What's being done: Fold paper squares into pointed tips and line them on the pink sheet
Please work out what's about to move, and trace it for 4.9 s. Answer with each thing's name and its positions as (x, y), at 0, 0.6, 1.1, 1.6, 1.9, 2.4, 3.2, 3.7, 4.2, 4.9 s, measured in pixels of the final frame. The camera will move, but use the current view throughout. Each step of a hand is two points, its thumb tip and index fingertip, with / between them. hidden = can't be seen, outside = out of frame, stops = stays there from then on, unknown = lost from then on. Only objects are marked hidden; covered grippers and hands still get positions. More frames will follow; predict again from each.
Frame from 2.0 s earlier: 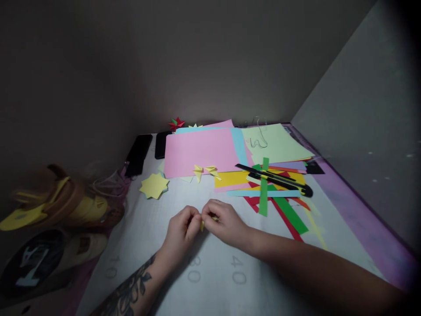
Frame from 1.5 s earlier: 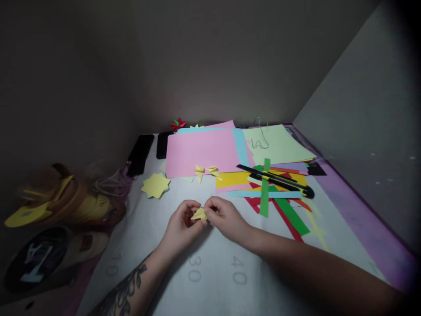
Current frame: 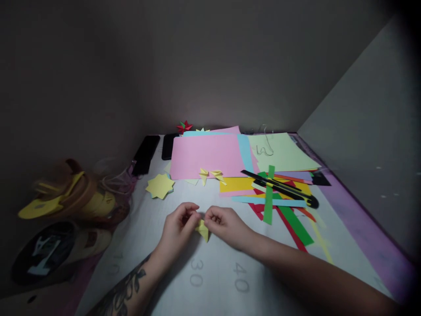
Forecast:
folded yellow paper tip: (203, 229) (195, 180) (188, 172) stops
yellow paper square: (160, 186) (160, 186) (160, 186) (160, 186) (160, 186) (161, 187) (160, 187) (162, 180) (187, 211) (194, 213)
left hand: (199, 215)/(198, 210) (181, 205)/(185, 203) (164, 199)/(172, 198) (159, 200)/(163, 202) (158, 199)/(162, 192) (150, 203)/(157, 185) (150, 203)/(158, 186) (147, 192)/(144, 177) (183, 211)/(182, 203) (192, 222)/(192, 220)
right hand: (206, 221)/(208, 226) (201, 178)/(201, 182) (191, 169)/(190, 168) (180, 184)/(182, 180) (176, 198)/(167, 192) (176, 197)/(168, 193) (174, 200)/(164, 198) (177, 191)/(166, 187) (204, 214)/(193, 213) (201, 210)/(204, 212)

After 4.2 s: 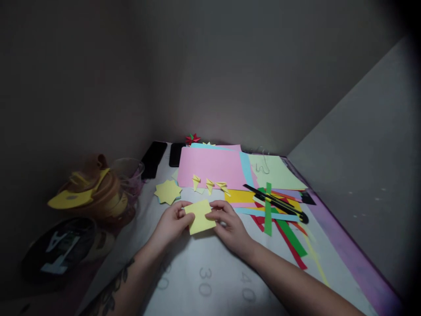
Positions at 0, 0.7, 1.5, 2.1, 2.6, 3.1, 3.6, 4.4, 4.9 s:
yellow paper square: (200, 217) (208, 218) (208, 217) (209, 221) (210, 221) (209, 220) (209, 221) (211, 213) (208, 215)
left hand: (198, 215)/(195, 209) (206, 227)/(205, 226) (203, 223)/(200, 232) (203, 224)/(193, 235) (204, 225)/(194, 236) (202, 223)/(195, 231) (201, 223)/(191, 226) (202, 219)/(195, 218) (206, 224)/(198, 212)
right hand: (216, 221)/(207, 219) (215, 216)/(217, 219) (213, 217)/(218, 220) (213, 216)/(219, 219) (213, 216)/(219, 214) (214, 216)/(215, 218) (216, 217)/(216, 219) (211, 220)/(214, 209) (210, 218)/(217, 225)

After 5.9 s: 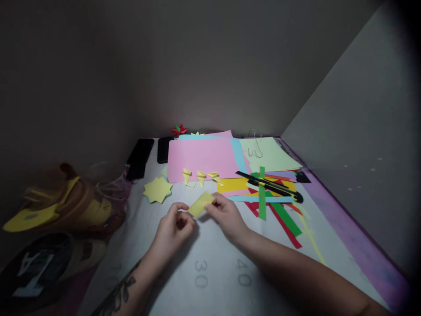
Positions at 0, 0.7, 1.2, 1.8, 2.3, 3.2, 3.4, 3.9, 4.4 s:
yellow paper square: (201, 205) (196, 212) (193, 213) (193, 213) (196, 213) (194, 210) (195, 211) stops
left hand: (192, 222)/(188, 211) (191, 218)/(189, 211) (186, 220)/(187, 208) (184, 219)/(194, 222) (189, 228)/(201, 228) (189, 230)/(202, 225) (191, 230)/(201, 227) (191, 237)/(199, 231) (187, 224)/(193, 224)
right hand: (205, 205)/(208, 209) (208, 209)/(204, 203) (200, 221)/(200, 226) (201, 220)/(198, 225) (205, 216)/(204, 222) (203, 212)/(202, 216) (202, 212)/(203, 216) (210, 205)/(208, 205) (208, 227)/(197, 225)

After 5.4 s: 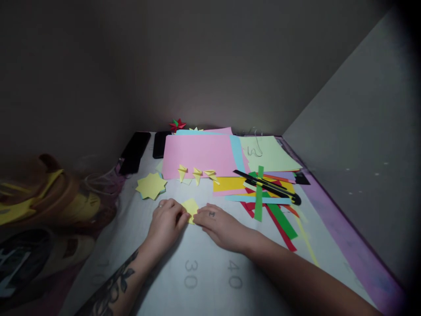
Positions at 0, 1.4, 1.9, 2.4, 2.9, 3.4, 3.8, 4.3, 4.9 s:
yellow paper square: (191, 209) (188, 211) (198, 227) (190, 209) stops
left hand: (187, 214)/(184, 219) (176, 215)/(180, 214) (189, 220)/(187, 217) (182, 217)/(185, 212) (181, 222)/(189, 217) (184, 233)/(195, 226) (185, 235)/(195, 230) (183, 234)/(199, 222) (188, 235)/(198, 223)
right hand: (204, 227)/(192, 225) (204, 225)/(194, 223) (201, 222)/(197, 217) (197, 230)/(190, 223) (198, 218)/(196, 221) (202, 217)/(200, 221) (199, 211)/(200, 215) stops

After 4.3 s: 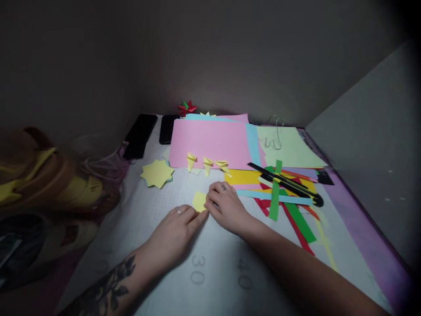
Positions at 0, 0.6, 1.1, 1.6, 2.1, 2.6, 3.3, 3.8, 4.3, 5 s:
left hand: (191, 227)/(208, 215) (196, 228)/(206, 216) (193, 237)/(205, 222) (192, 231)/(199, 225) (189, 221)/(195, 219) (188, 218)/(197, 215) (181, 210)/(179, 192) (193, 224)/(184, 211) (197, 219)/(196, 211) (198, 216)/(199, 215)
right hand: (208, 202)/(208, 205) (207, 201)/(209, 204) (216, 195)/(216, 192) (216, 219)/(200, 217) (215, 214)/(199, 213) (213, 213)/(198, 213) (214, 214)/(200, 211) (215, 218)/(200, 213) (214, 218)/(199, 212) (216, 220)/(201, 221)

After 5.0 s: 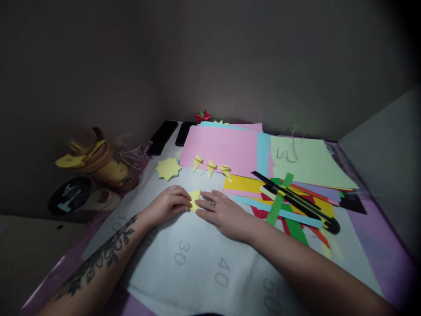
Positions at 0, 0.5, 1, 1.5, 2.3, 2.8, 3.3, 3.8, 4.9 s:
yellow paper square: (194, 200) (196, 198) (197, 199) (198, 199) (194, 199) (194, 202) (196, 203) (201, 215) (211, 196)
left hand: (191, 207)/(193, 207) (195, 199)/(193, 202) (196, 199)/(193, 201) (194, 198)/(193, 202) (190, 188)/(187, 186) (189, 187)/(188, 186) (196, 201)/(196, 193) (199, 218)/(199, 209) (214, 197)/(208, 190)
right hand: (207, 216)/(194, 213) (208, 217)/(195, 214) (210, 217)/(194, 213) (209, 217)/(196, 216) (210, 219)/(194, 218) (214, 225)/(199, 222) (209, 227)/(202, 228) (214, 205)/(209, 206) (218, 189)/(223, 198)

